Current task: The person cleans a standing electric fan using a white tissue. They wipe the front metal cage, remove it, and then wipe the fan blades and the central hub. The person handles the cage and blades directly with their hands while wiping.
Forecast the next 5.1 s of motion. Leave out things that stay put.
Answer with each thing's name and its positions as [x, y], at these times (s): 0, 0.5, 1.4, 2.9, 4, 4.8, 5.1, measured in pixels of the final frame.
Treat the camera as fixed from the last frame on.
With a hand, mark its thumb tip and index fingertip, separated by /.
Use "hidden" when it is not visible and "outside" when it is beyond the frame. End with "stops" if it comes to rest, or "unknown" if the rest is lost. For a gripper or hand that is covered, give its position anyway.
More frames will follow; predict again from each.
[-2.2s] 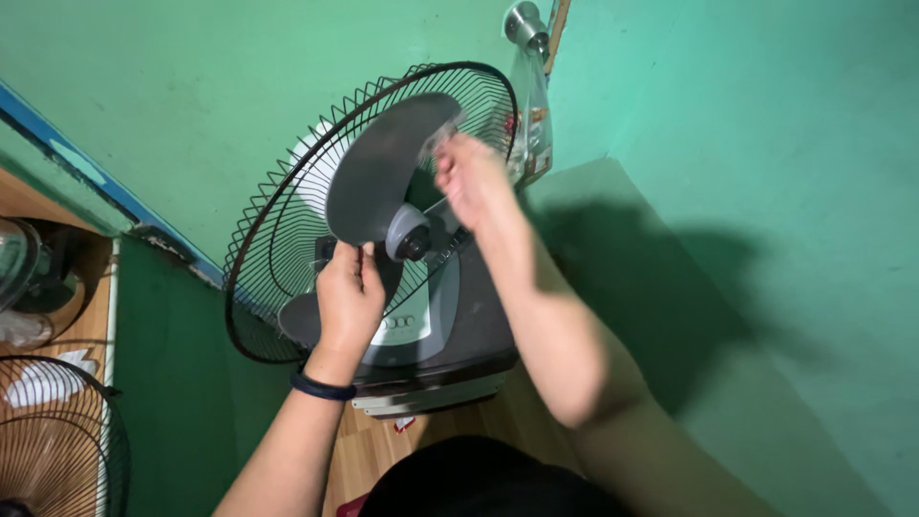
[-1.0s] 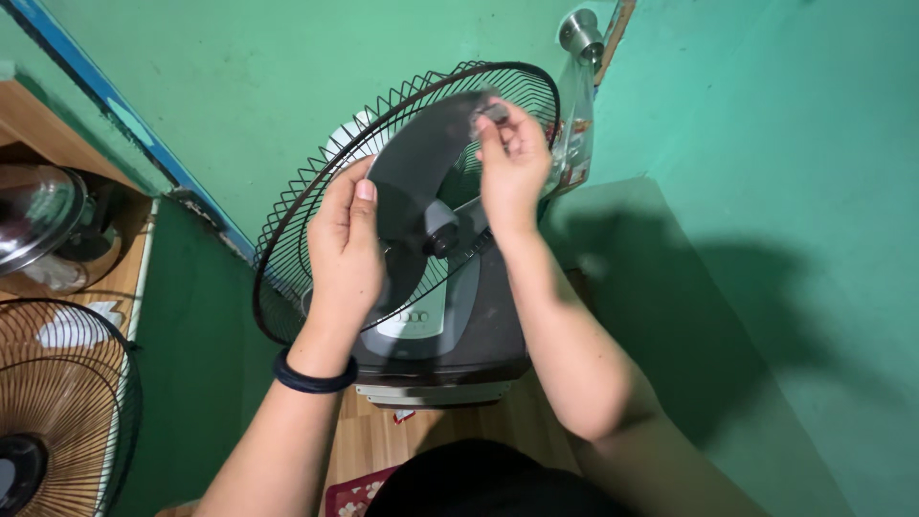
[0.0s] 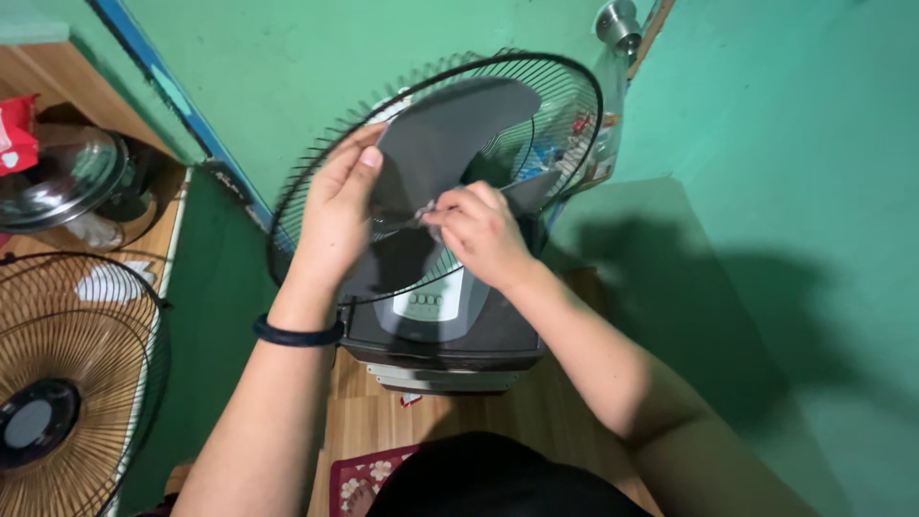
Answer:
crumpled dusty white tissue: [427, 214] [481, 98] [409, 113] [523, 172] [485, 100] [392, 188] [385, 193]
left hand: [373, 151]/[390, 129] [389, 162]/[402, 138] [380, 165]/[387, 140] [318, 244]/[339, 230] [433, 216]/[417, 192] [417, 221]/[416, 232] [419, 222]/[413, 230]
right hand: [439, 227]/[428, 220] [484, 100]/[489, 89] [436, 142]/[418, 121] [526, 174]/[532, 163] [491, 104]/[496, 98] [420, 202]/[403, 186] [413, 202]/[397, 183]

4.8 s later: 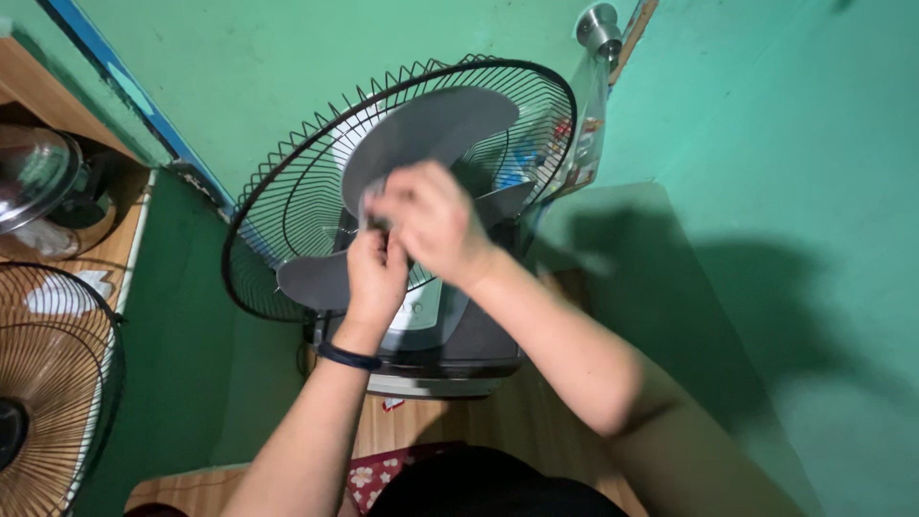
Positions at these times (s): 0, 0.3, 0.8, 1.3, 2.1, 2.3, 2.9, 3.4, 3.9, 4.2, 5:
crumpled dusty white tissue: [373, 201] [366, 206] [353, 200] [473, 105] [385, 173] [469, 104] [506, 115] [486, 138] [447, 198] [472, 170] [549, 140]
left hand: [400, 232]/[400, 242] [403, 233]/[396, 241] [410, 229]/[406, 216] [409, 223]/[406, 213] [407, 231]/[394, 234] [403, 229]/[400, 223] [402, 228]/[397, 222] [398, 223]/[395, 208] [402, 227]/[398, 222] stops
right hand: [403, 215]/[385, 199] [396, 215]/[379, 196] [379, 233]/[351, 206] [498, 121]/[486, 89] [404, 207]/[392, 195] [471, 114]/[467, 100] [501, 131]/[501, 115] [483, 150]/[484, 141] [430, 205]/[435, 200] [455, 174]/[465, 175] [561, 152]/[559, 143]

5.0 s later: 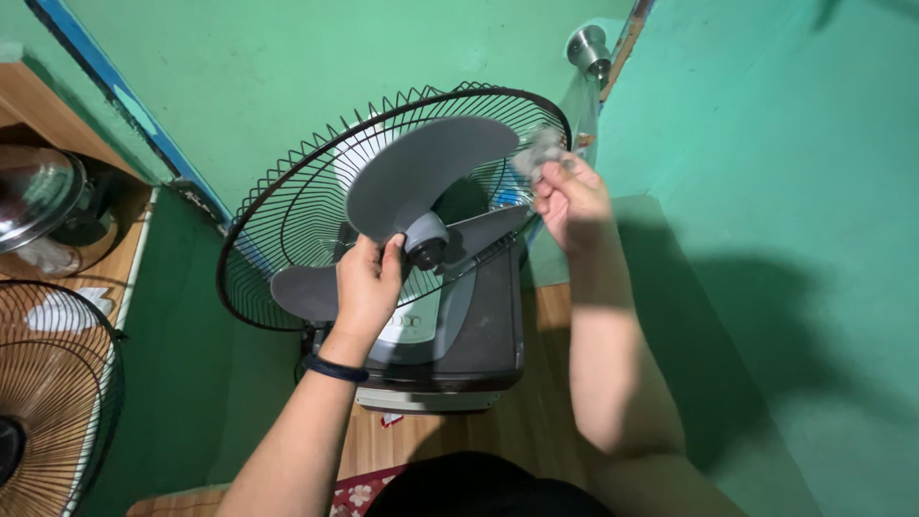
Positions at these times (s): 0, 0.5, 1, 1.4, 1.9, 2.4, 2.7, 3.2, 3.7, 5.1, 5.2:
crumpled dusty white tissue: [538, 152] [449, 151] [349, 207] [375, 196] [407, 183] [437, 170] [480, 154] [531, 171] [518, 184] hidden hidden
gray three-blade fan rotor: [425, 238] [424, 239] [413, 240] [411, 249] [402, 245] [407, 244] [411, 247] [416, 246] [412, 247] [406, 241] [408, 237]
left hand: [398, 240]/[394, 231] [398, 239]/[393, 229] [400, 239]/[395, 230] [405, 247]/[386, 201] [405, 247]/[390, 190] [406, 260]/[394, 208] [406, 261]/[396, 217] [408, 260]/[398, 222] [405, 262]/[390, 225] [304, 228]/[332, 202] [303, 229]/[334, 204]
right hand: [551, 164]/[549, 154] [459, 150]/[471, 139] [371, 220]/[349, 202] [419, 204]/[394, 167] [397, 253]/[396, 225] [463, 182]/[444, 170] [486, 151]/[475, 141] [541, 168]/[529, 159] [518, 182]/[519, 174] [328, 301]/[326, 297] [320, 263]/[320, 261]

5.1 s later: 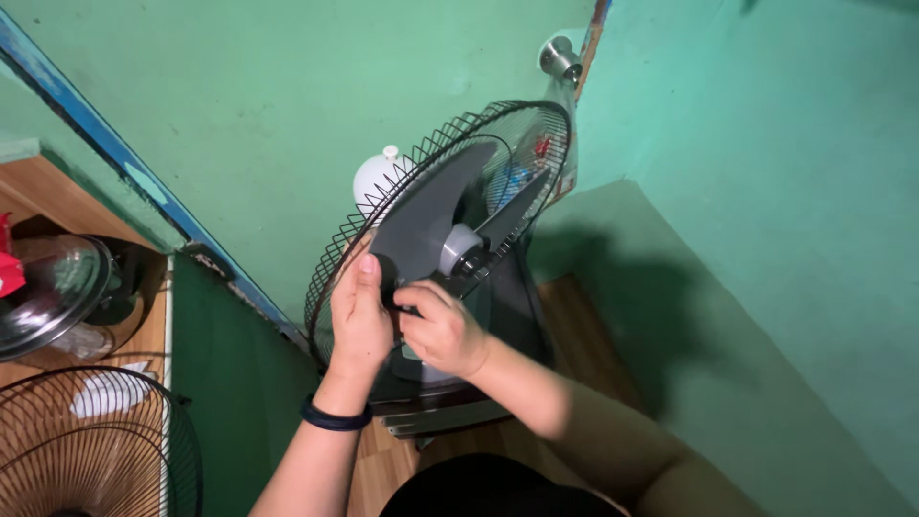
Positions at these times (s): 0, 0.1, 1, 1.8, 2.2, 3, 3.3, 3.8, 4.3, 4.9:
crumpled dusty white tissue: hidden hidden [452, 224] [446, 247] [408, 272] [448, 227] [443, 228] [443, 232] [464, 173] [483, 154]
left hand: [368, 256]/[383, 229] [367, 257]/[385, 230] [359, 270]/[369, 246] [408, 356]/[426, 373] [357, 276]/[360, 251] [351, 273]/[356, 255] [351, 271]/[357, 253] [353, 270]/[357, 252] [347, 270]/[349, 254] [354, 268]/[354, 247]
right hand: [399, 322]/[397, 318] [390, 286]/[390, 284] [453, 232]/[452, 225] [447, 247]/[454, 226] [416, 270]/[418, 261] [449, 239]/[449, 219] [460, 231]/[446, 221] [442, 240]/[439, 238] [469, 170]/[466, 178] [486, 156]/[476, 152]

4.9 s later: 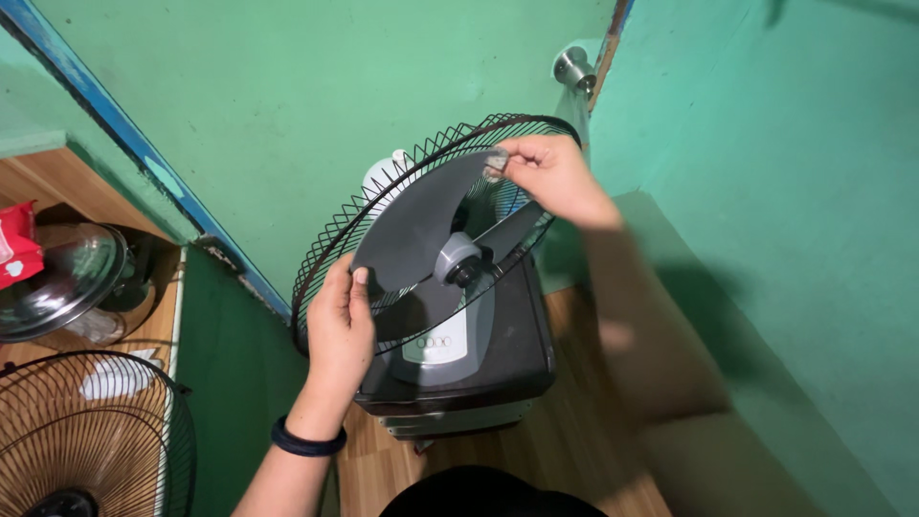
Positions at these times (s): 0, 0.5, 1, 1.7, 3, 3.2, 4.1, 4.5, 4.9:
crumpled dusty white tissue: [495, 165] [503, 147] [485, 189] [514, 162] [470, 233] [462, 245] [436, 289] [486, 252] [500, 242]
left hand: [361, 272]/[363, 251] [363, 270]/[363, 251] [365, 264]/[368, 247] [379, 257]/[384, 233] [406, 271]/[424, 245] [407, 266]/[421, 239] [417, 267]/[417, 253] [395, 293]/[432, 307] [448, 274]/[449, 257]
right hand: [499, 167]/[489, 163] [508, 144]/[500, 154] [486, 194]/[480, 196] [521, 166]/[506, 157] [437, 269]/[417, 251] [451, 282]/[440, 269] [452, 295]/[439, 272] [487, 259]/[486, 246] [501, 246]/[503, 235]

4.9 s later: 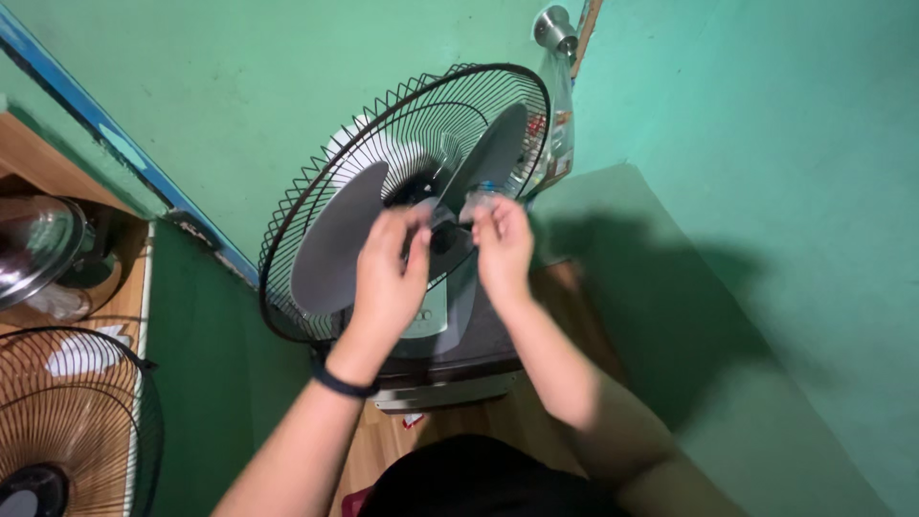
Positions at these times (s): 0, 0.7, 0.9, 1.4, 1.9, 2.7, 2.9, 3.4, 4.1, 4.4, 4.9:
crumpled dusty white tissue: [477, 207] [434, 203] [423, 209] [402, 195] [414, 201] [346, 181] [362, 136] [364, 150] [360, 195] [369, 211] [354, 194]
gray three-blade fan rotor: [438, 220] [429, 223] [421, 223] [415, 219] [418, 225] [409, 231] [412, 234] [414, 237] [409, 227] stops
left hand: [419, 238]/[421, 220] [414, 217]/[399, 192] [399, 220]/[399, 210] [386, 231]/[384, 204] [380, 234]/[379, 212] [377, 238]/[376, 216] [373, 237]/[369, 211] [378, 238]/[374, 212] [379, 239]/[374, 211] [361, 231]/[375, 207] [347, 233]/[375, 209]
right hand: [477, 210]/[480, 200] [442, 208]/[435, 199] [428, 223]/[424, 211] [416, 196]/[408, 187] [426, 195]/[417, 190] [367, 183]/[354, 178] [380, 133]/[367, 118] [389, 150]/[369, 130] [387, 218]/[365, 203] [388, 243]/[380, 234] [370, 224]/[354, 216]

